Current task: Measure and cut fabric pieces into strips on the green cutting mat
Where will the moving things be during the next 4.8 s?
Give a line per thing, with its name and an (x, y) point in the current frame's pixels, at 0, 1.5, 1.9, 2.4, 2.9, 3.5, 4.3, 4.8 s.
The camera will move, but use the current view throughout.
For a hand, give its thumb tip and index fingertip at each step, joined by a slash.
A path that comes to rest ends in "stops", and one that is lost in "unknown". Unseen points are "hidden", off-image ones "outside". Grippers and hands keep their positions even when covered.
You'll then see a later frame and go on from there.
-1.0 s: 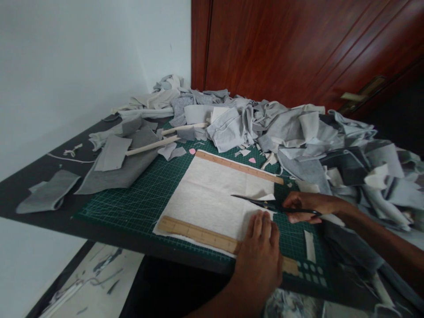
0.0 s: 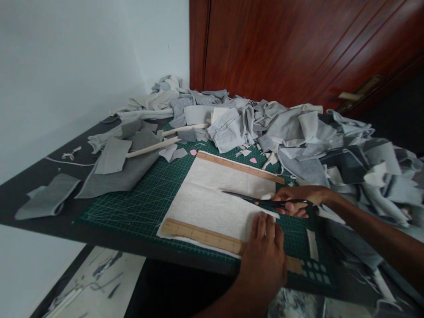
black scissors: (264, 202) (255, 202) (242, 198) (240, 199) (239, 198) (226, 195) (220, 194) (278, 171)
white fabric piece: (217, 208) (217, 209) (217, 210) (218, 212) (218, 213) (219, 214) (219, 216) (219, 221)
left hand: (285, 250)/(278, 225) (286, 252)/(277, 225) (287, 253)/(278, 225) (288, 254)/(278, 225) (289, 254)/(278, 225) (289, 256)/(277, 224) (289, 255)/(277, 225) (292, 264)/(292, 255)
right hand: (287, 212)/(285, 213) (278, 212)/(279, 213) (260, 211)/(266, 209) (255, 211)/(265, 206) (253, 212)/(263, 209) (241, 202)/(249, 208) (229, 208)/(241, 207) (277, 190)/(286, 192)

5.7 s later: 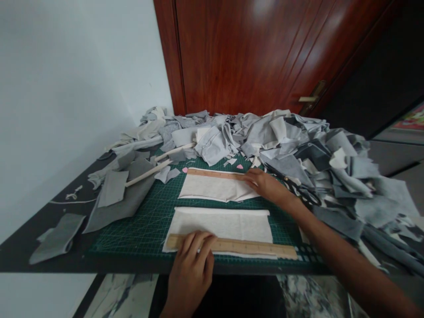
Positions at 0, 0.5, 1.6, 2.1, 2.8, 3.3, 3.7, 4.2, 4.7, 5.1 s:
reddish wooden ruler: (228, 176) (229, 173) (230, 234) stops
left hand: (207, 247)/(220, 238) (208, 248)/(220, 243) (203, 252)/(213, 230) (203, 252)/(213, 230) (204, 252)/(212, 231) (204, 251)/(211, 231) (204, 252)/(210, 232) (206, 254)/(212, 232) stops
right hand: (246, 182)/(241, 183) (239, 176)/(237, 176) (252, 241)/(236, 226) (263, 236)/(253, 227) (290, 238)/(283, 231) stops

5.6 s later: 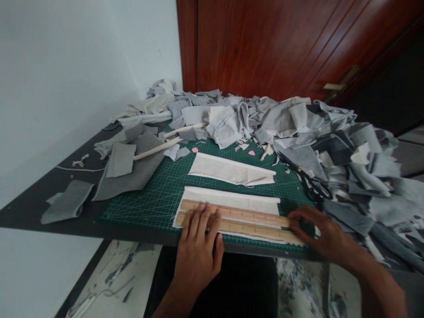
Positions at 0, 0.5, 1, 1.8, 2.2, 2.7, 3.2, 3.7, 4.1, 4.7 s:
reddish wooden ruler: (237, 214) (233, 214) (233, 214) (233, 214) (233, 214) (234, 212) (229, 211) stops
pink tailor's chalk: (195, 150) (195, 150) (192, 151) (203, 188) (304, 214) (292, 216) (286, 212) (287, 213) (286, 215) (250, 199)
right hand: (292, 225)/(289, 221) (208, 155)/(205, 157) (191, 153)/(190, 153) (200, 189)/(202, 192) (304, 211)/(307, 215) (295, 213)/(295, 217) (287, 211)/(286, 214) (287, 212)/(286, 215) (286, 214)/(286, 218) (251, 202)/(247, 199)

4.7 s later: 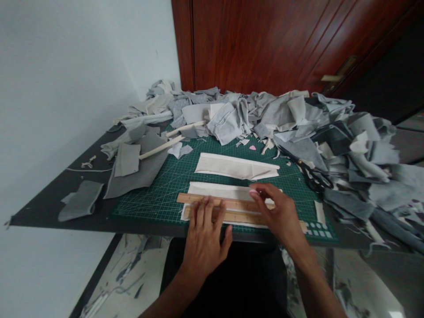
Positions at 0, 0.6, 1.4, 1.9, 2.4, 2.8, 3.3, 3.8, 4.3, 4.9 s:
pink tailor's chalk: (252, 190) (195, 189) (189, 191) (197, 189) (211, 190) (222, 190) (247, 193) (286, 200) (299, 188) (298, 186)
left hand: (229, 225)/(225, 203) (233, 232)/(224, 212) (238, 244)/(224, 213) (236, 241)/(225, 211) (236, 242)/(223, 208) (234, 241)/(225, 205) (234, 239)/(225, 203) (233, 239)/(225, 204) (233, 238)/(226, 204) (229, 226)/(225, 204)
right hand: (254, 193)/(250, 191) (195, 189)/(192, 189) (190, 192)/(187, 195) (195, 193)/(193, 195) (210, 195)/(206, 195) (221, 194)/(218, 197) (248, 197)/(244, 200) (285, 201)/(281, 205) (301, 186)/(297, 183) (249, 153)/(245, 152)

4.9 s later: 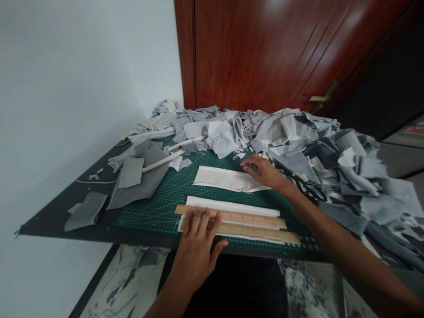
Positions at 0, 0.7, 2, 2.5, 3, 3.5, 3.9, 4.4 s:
reddish wooden ruler: (231, 216) (225, 210) (228, 201) (227, 195) (228, 194) (228, 194) (230, 193) (231, 192)
left hand: (224, 238)/(221, 215) (219, 238)/(219, 215) (218, 237)/(217, 218) (218, 236)/(217, 218) (218, 237)/(218, 218) (210, 234)/(218, 224) (223, 212)/(229, 192) (227, 219)/(230, 193)
right hand: (245, 166)/(241, 166) (232, 216)/(225, 211) (247, 205)/(244, 201) (247, 198)/(244, 197) (247, 197)/(244, 196) (250, 198)/(244, 196) (250, 198)/(243, 198) (310, 194)/(309, 192)

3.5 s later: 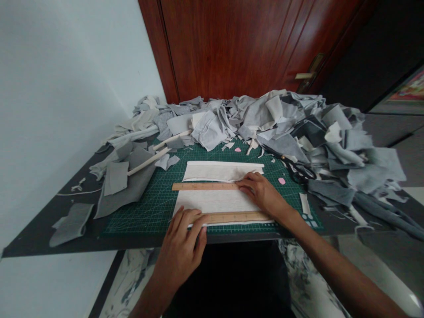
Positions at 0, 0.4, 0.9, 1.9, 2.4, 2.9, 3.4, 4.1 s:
black scissors: (293, 167) (293, 167) (296, 169) (315, 154) (330, 191) (309, 194) (302, 191) (300, 190)
left hand: (201, 228)/(209, 217) (215, 204)/(218, 184) (219, 211)/(220, 185) stops
right hand: (241, 188)/(235, 186) (241, 187)/(235, 188) (301, 175)/(299, 173) (328, 148)/(341, 153) (364, 201)/(356, 203) (335, 200)/(332, 202) (326, 194)/(322, 198) (326, 201)/(322, 196)

